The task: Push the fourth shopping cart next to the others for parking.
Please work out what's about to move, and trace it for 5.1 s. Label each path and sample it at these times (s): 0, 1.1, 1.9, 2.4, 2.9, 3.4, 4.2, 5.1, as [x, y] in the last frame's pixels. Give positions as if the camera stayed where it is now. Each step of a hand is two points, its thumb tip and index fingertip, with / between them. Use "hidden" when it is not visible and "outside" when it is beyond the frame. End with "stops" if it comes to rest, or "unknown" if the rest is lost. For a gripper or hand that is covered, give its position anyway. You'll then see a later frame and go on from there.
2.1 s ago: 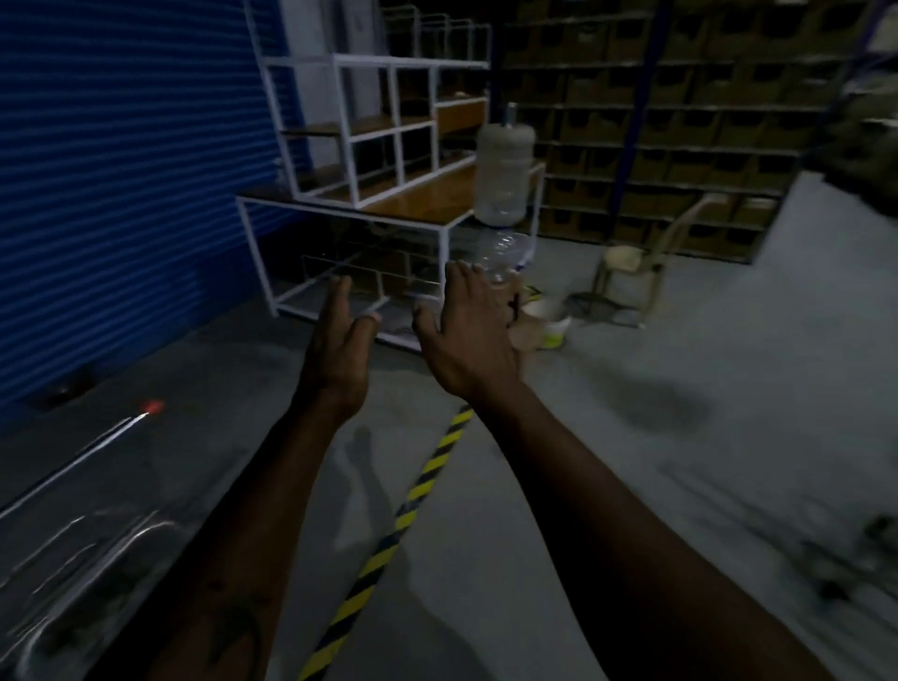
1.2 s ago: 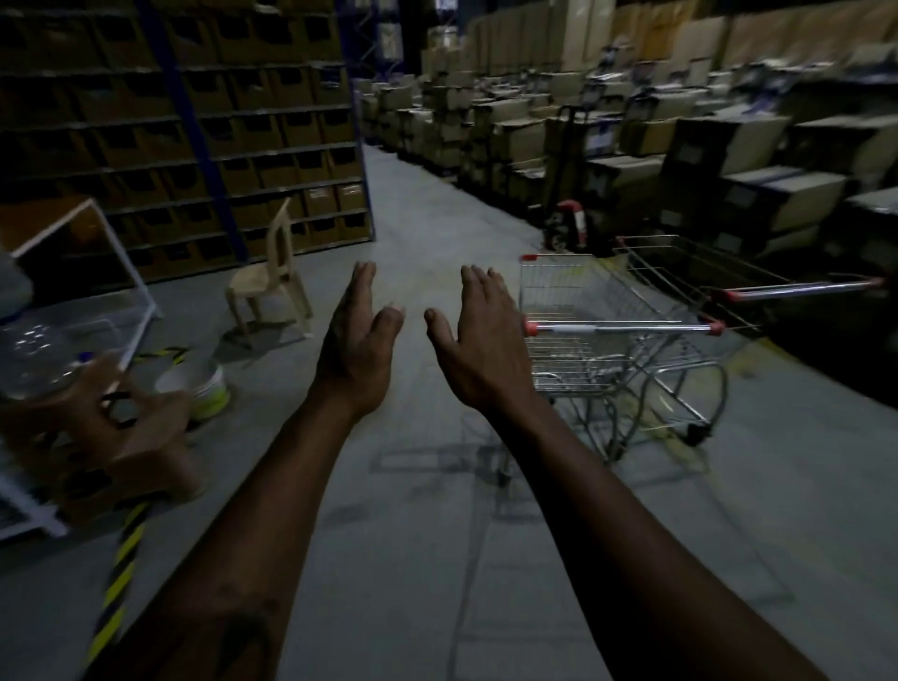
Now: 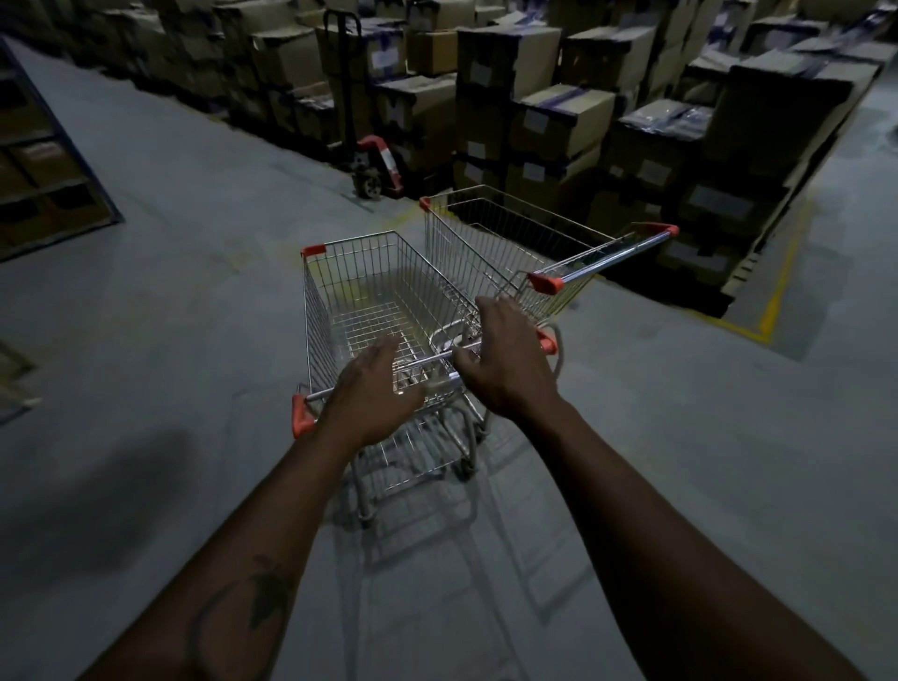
wire shopping cart with red corners: [393, 337] [379, 328] [342, 418] [311, 533] outside outside hidden hidden
left hand: [426, 387]/[393, 334] [366, 401]/[351, 401] [277, 607]/[257, 605] outside outside unknown
right hand: [452, 350]/[475, 306] [413, 384]/[416, 382] [351, 581]/[361, 567] outside outside unknown

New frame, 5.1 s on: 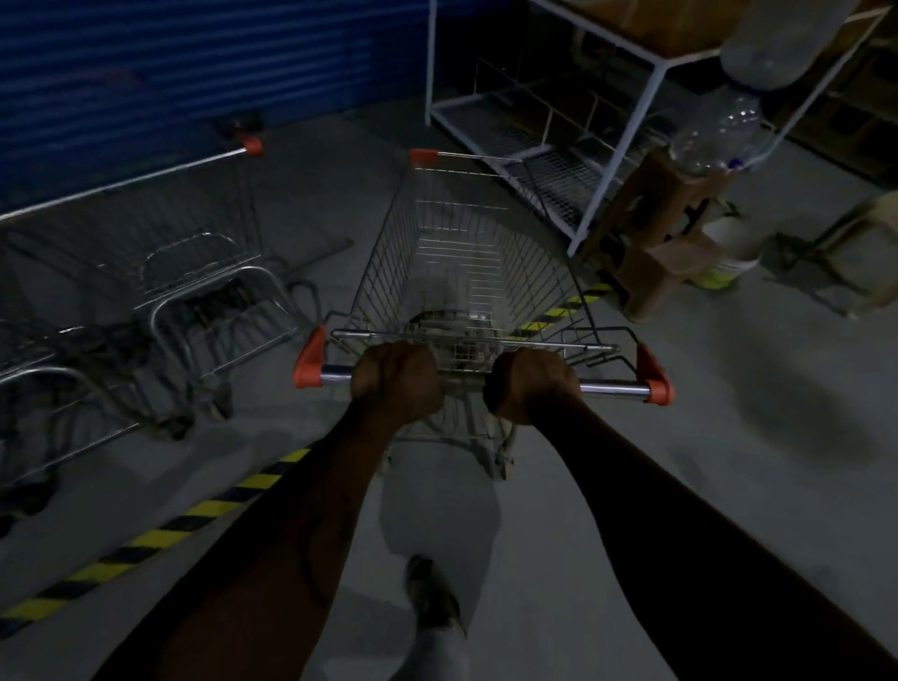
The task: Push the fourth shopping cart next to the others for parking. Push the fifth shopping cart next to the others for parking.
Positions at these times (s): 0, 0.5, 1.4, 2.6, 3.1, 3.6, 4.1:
wire shopping cart with red corners: [463, 281] [432, 200] [337, 122] [320, 131] [331, 137] [339, 164] [339, 164]
left hand: [426, 397]/[416, 389] [433, 239]/[425, 240] [366, 124]/[350, 125] [340, 134]/[326, 139] [378, 129]/[347, 120] [467, 26]/[429, 10] [675, 60]/[631, 21]
right hand: [492, 388]/[506, 380] [477, 234]/[487, 235] [395, 106]/[398, 107] [368, 124]/[372, 123] [394, 121]/[392, 109] [476, 25]/[467, 12] [692, 75]/[696, 40]

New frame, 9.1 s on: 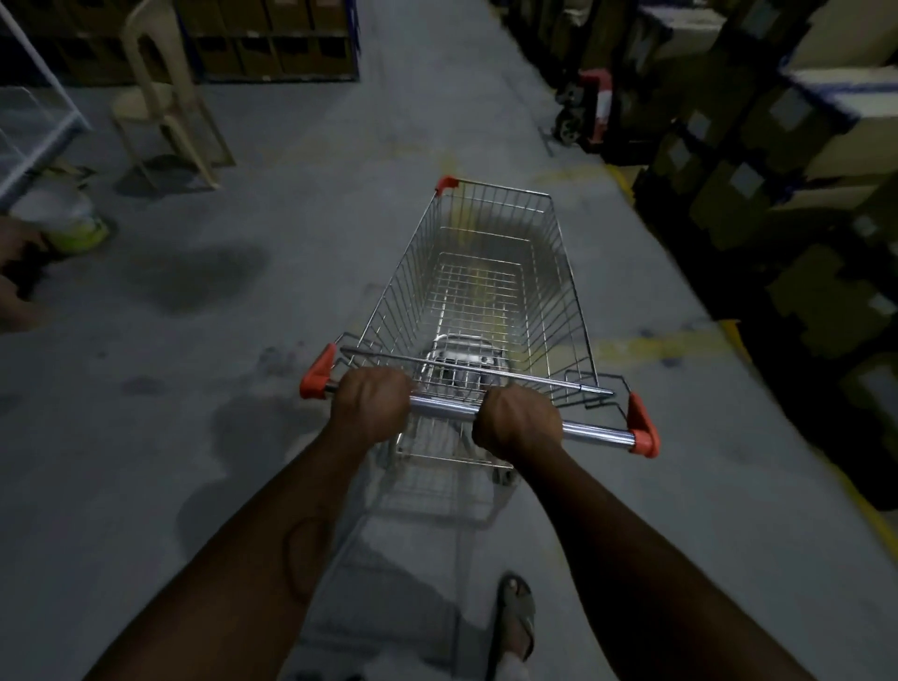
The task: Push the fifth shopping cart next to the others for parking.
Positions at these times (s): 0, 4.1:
wire shopping cart with red corners: [480, 309] outside
left hand: [389, 411]/[387, 404] outside
right hand: [486, 425]/[492, 426] outside

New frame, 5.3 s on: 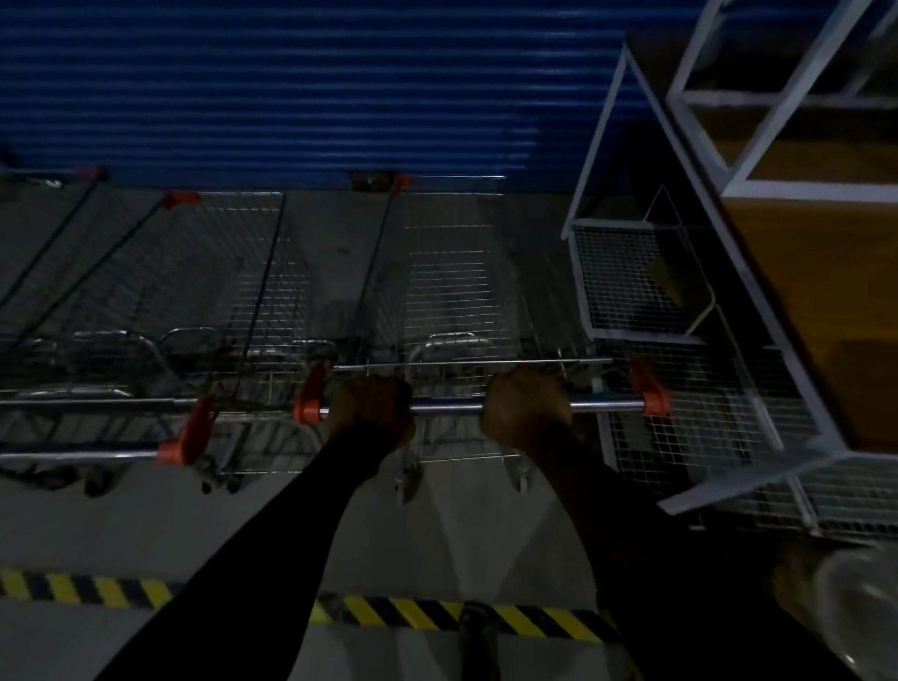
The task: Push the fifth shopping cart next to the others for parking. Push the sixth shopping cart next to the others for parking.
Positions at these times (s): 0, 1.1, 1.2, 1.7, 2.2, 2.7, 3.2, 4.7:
left hand: [402, 403]/[390, 400] [217, 302]/[182, 184] [94, 315]/[71, 166] unknown
right hand: [495, 410]/[501, 406] [279, 310]/[372, 200] [188, 316]/[296, 168] unknown

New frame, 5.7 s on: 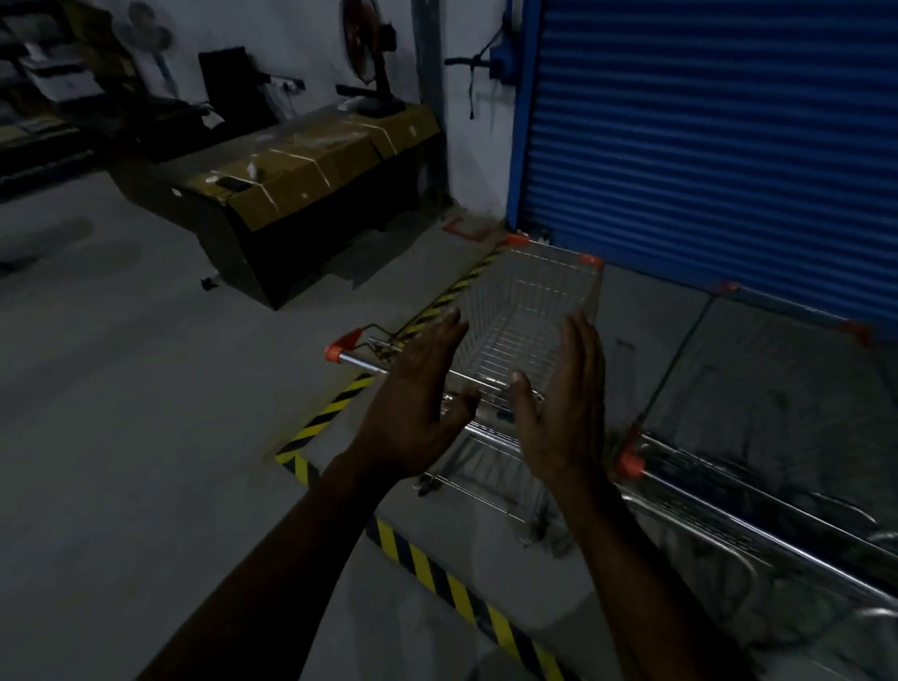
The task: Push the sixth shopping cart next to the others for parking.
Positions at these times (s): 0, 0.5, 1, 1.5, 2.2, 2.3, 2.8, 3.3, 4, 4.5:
wire shopping cart with red corners: [498, 344] [502, 335] [493, 341] [496, 332] [490, 325] [482, 324] stops
wire shopping cart with red corners: [758, 449] [758, 449] [758, 449] [758, 449] [758, 449] [758, 449] [758, 449] [758, 449] [774, 433] [751, 444]
left hand: [475, 389]/[460, 324] [404, 396]/[410, 381] [380, 376]/[374, 357] [376, 370]/[368, 349] [431, 380]/[439, 354] [469, 381]/[480, 348] [589, 380]/[607, 333] [876, 502]/[897, 410] [782, 535]/[736, 520] [680, 506]/[634, 510]
right hand: [517, 372]/[564, 324] [453, 406]/[484, 420] [394, 384]/[427, 410] [398, 371]/[438, 397] [457, 362]/[479, 370] [489, 364]/[509, 363] [629, 367]/[646, 351] outside outside [774, 583]/[819, 645]

